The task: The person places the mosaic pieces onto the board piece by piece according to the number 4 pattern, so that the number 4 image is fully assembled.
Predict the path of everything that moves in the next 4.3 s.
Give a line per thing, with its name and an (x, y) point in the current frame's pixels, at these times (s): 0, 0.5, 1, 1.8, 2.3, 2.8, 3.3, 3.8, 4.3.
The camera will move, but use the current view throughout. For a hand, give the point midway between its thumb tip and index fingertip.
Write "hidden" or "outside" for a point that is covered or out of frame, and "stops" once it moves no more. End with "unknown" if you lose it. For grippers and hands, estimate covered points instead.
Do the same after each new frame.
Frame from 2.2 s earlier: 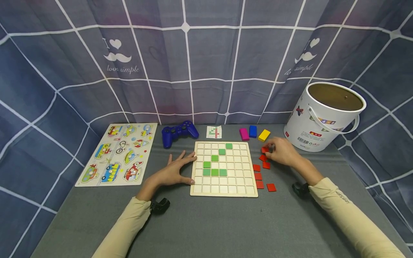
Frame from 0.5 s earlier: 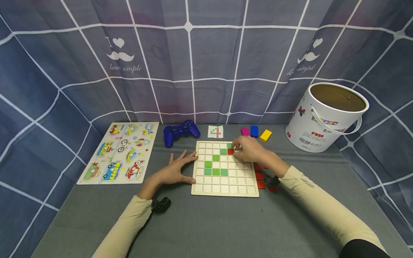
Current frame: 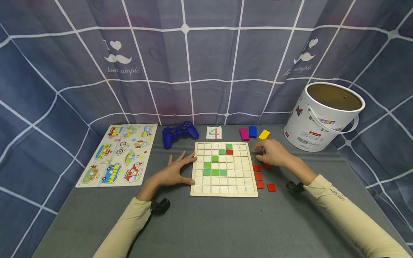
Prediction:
red square mosaic tile: hidden (263, 157) (253, 154) (231, 158) stops
red square mosaic tile: (267, 166) (267, 166) (267, 166) (267, 166) (267, 166) (267, 166) (267, 166) (265, 160) (251, 160)
right hand: (254, 155) (261, 158) (249, 155) (229, 160) (227, 159) (247, 152) (264, 165) (264, 163) (249, 163)

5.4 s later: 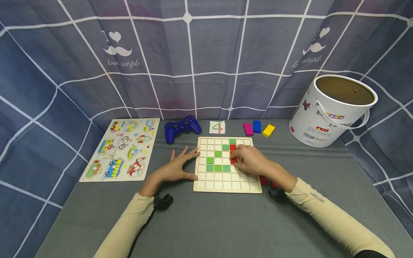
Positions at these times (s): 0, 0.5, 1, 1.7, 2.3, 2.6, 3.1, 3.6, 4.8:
red square mosaic tile: (261, 164) (261, 164) (261, 164) (261, 160) (245, 165) (238, 167) stops
right hand: (232, 163) (249, 162) (262, 165) (261, 163) (245, 168) (238, 169) (236, 169) (258, 168) (261, 173)

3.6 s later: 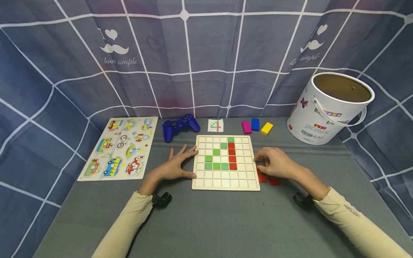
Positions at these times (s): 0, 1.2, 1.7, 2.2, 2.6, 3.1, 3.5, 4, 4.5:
red square mosaic tile: (259, 171) (260, 170) (261, 168) (253, 168) (239, 174) (234, 174) stops
right hand: (256, 166) (259, 171) (259, 169) (251, 171) (238, 176) (232, 177) (248, 174) (262, 179) (263, 178)

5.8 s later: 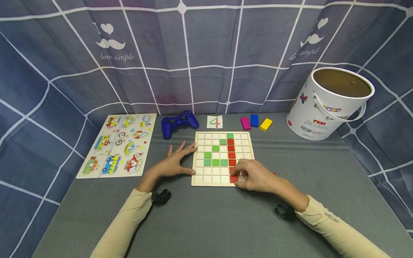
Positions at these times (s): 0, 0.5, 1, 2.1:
red square mosaic tile: (274, 175) (274, 175) (274, 175) (247, 164)
right hand: (233, 182) (256, 176) (273, 177) (245, 167)

